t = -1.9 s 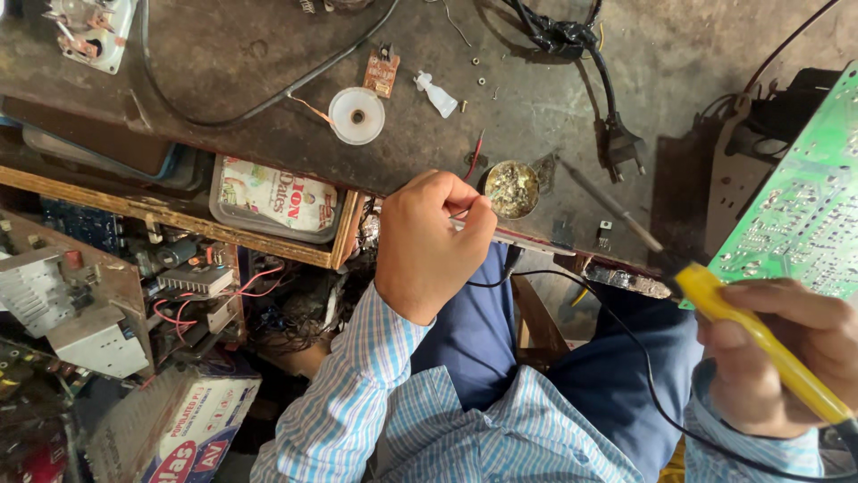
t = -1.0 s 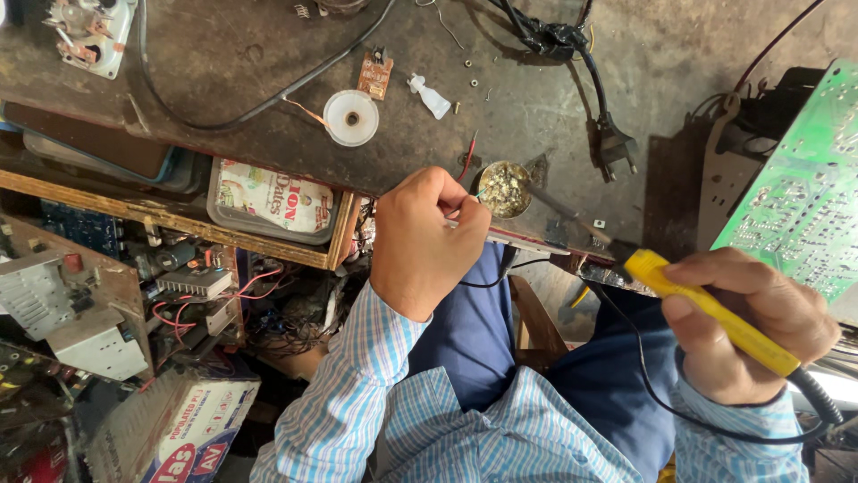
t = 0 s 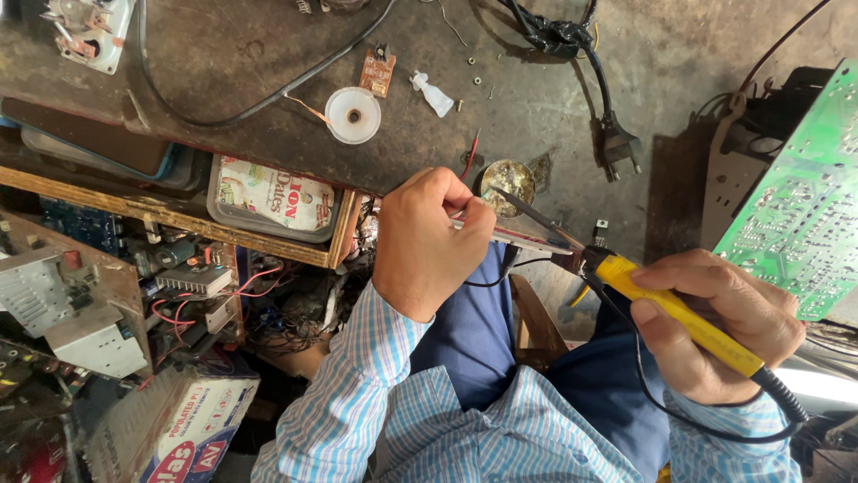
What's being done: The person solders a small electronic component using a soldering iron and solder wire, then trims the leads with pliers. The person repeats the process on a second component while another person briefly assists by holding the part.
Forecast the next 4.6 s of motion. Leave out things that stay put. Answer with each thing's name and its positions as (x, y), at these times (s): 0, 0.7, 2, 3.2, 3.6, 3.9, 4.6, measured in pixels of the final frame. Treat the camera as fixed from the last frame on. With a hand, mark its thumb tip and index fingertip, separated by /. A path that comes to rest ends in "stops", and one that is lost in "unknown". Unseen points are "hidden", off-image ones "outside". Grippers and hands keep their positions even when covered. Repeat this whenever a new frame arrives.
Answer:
yellow soldering iron: (646, 294) (678, 295) (747, 388) (696, 391) (684, 378) (681, 377) (680, 371)
short piece of solder wire: (459, 213) (455, 215) (552, 260) (530, 252) stops
left hand: (474, 199)/(462, 206) (475, 202)/(464, 208) (529, 269)/(538, 279) (524, 263)/(521, 261) stops
right hand: (644, 297)/(652, 272) (679, 294)/(687, 274) (755, 397)/(775, 377) (686, 404)/(696, 402) (682, 386)/(693, 361) (679, 384)/(690, 361) (677, 377)/(692, 356)

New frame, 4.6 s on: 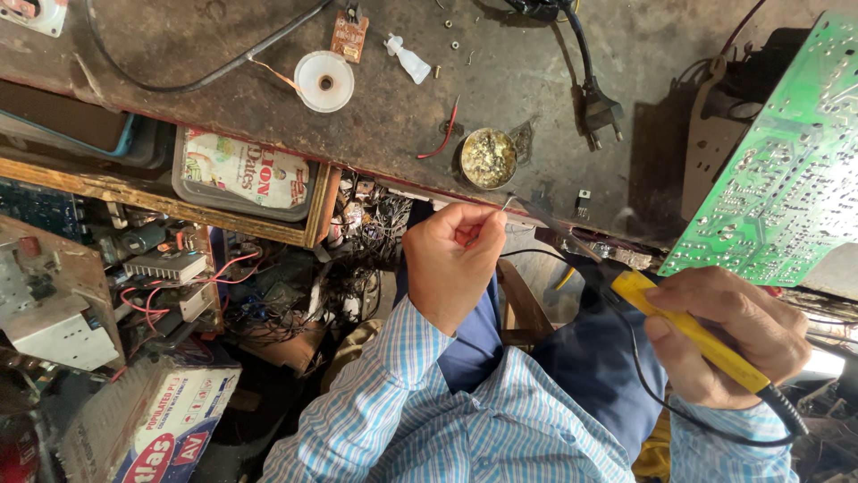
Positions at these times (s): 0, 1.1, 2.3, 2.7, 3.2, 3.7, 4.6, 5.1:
yellow soldering iron: (660, 309) (741, 329) outside (801, 472) (807, 430) outside outside outside
short piece of solder wire: (507, 204) (521, 217) (640, 312) (630, 296) (615, 235) (618, 270) hidden hidden
small black transistor with metal tab: (583, 203) (583, 203) (583, 203) (583, 203) (583, 203) (581, 224) (818, 464) outside
left hand: (499, 215)/(498, 218) (510, 231)/(505, 230) (629, 317)/(623, 322) (617, 304)/(617, 308) (608, 249)/(597, 251) (650, 266)/(615, 250) outside outside
right hand: (656, 315)/(671, 293) (749, 330)/(765, 317) outside/(831, 473) (799, 469)/(822, 465) (823, 442)/(829, 421) outside outside outside

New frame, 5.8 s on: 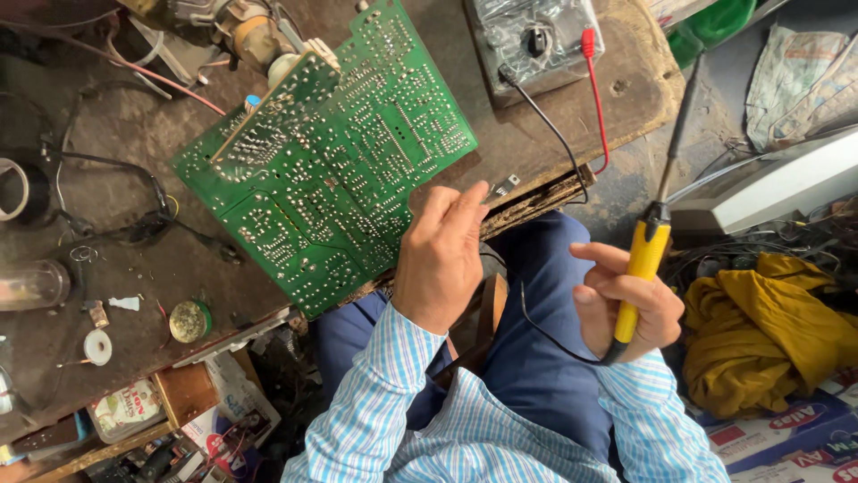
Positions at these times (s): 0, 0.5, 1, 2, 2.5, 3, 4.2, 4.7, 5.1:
yellow soldering iron: (643, 255) (576, 202) (561, 195) (619, 263) outside (240, 467) hidden hidden hidden
left hand: (481, 212)/(482, 184) (488, 201)/(480, 197) (492, 195)/(485, 190) (416, 280)/(407, 281) (115, 465)/(103, 470) outside unknown
right hand: (578, 280)/(610, 280) (527, 203)/(557, 225) (510, 189)/(539, 213) (558, 251)/(586, 269) outside (236, 470)/(241, 456) (85, 412)/(91, 395) outside outside

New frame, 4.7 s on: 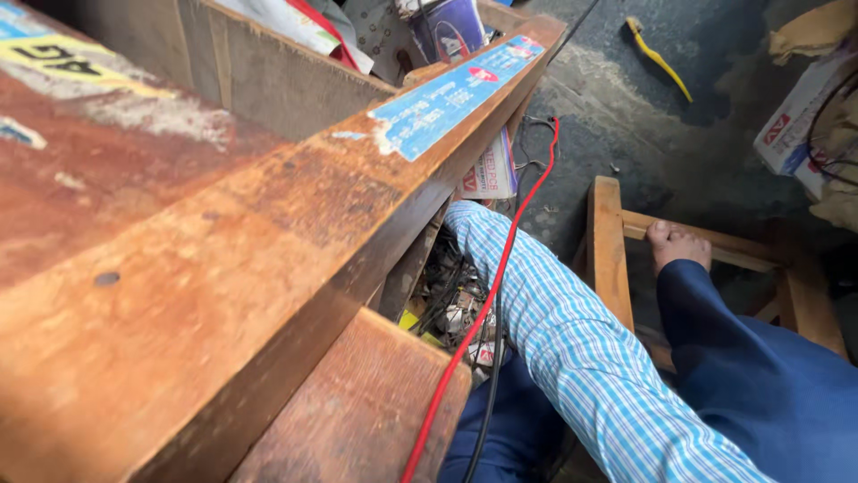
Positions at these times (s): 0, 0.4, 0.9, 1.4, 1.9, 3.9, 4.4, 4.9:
small black transistor with metal tab: hidden hidden hidden hidden hidden outside outside (468, 460)
right hand: (643, 208)/(648, 224) (487, 258)/(485, 238) outside outside outside unknown

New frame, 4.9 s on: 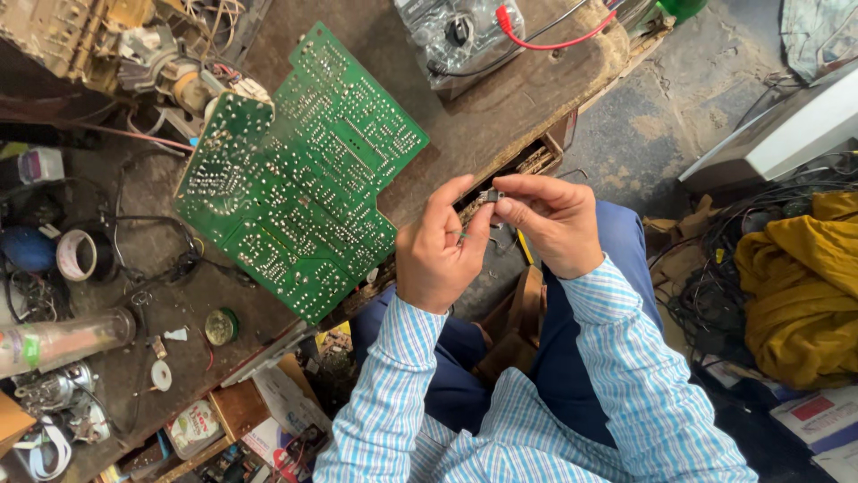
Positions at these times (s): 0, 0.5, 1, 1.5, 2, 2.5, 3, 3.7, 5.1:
small black transistor with metal tab: (489, 196) (495, 200) (496, 204) (496, 206) (496, 206) (494, 200) (482, 222) (506, 219) (510, 166)
left hand: (486, 208)/(467, 180) (489, 210)/(472, 202) (490, 211)/(475, 207) (489, 213)/(477, 211) (491, 213)/(473, 207) (488, 213)/(430, 162) (476, 228)/(429, 175) (502, 216)/(463, 174) (494, 174)/(434, 132)
right hand: (504, 205)/(500, 182) (506, 206)/(501, 184) (506, 209)/(504, 186) (507, 208)/(503, 187) (508, 206)/(504, 186) (505, 208)/(495, 188) (495, 216)/(483, 195) (602, 181)/(591, 158) (506, 234)/(501, 244)

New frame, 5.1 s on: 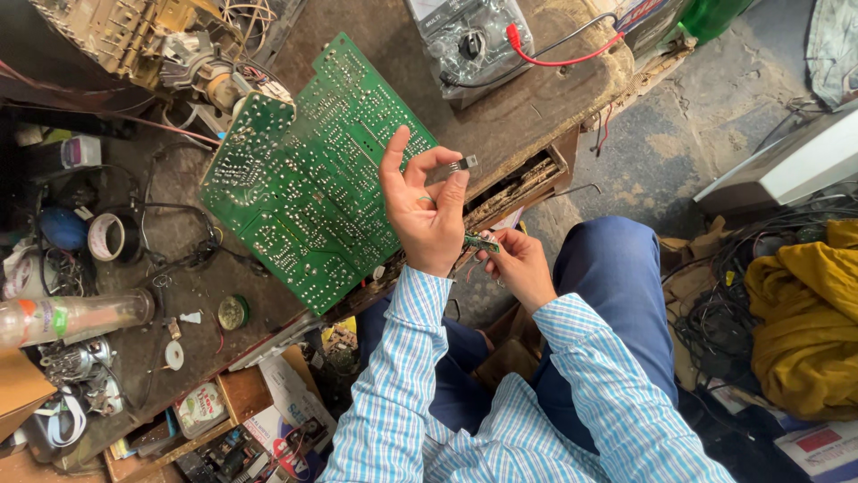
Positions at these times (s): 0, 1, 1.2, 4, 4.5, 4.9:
small black transistor with metal tab: (465, 164) (434, 214) (424, 234) hidden hidden hidden
small green circuit module: (483, 243) (441, 304) stops
left hand: (460, 173)/(404, 130) (434, 215)/(382, 175) (423, 229)/(367, 198) unknown
right hand: (485, 237)/(481, 248) (482, 302)/(482, 305) (478, 258)/(470, 253) (540, 305)/(549, 312) (526, 305)/(536, 314) (510, 324)/(519, 331)

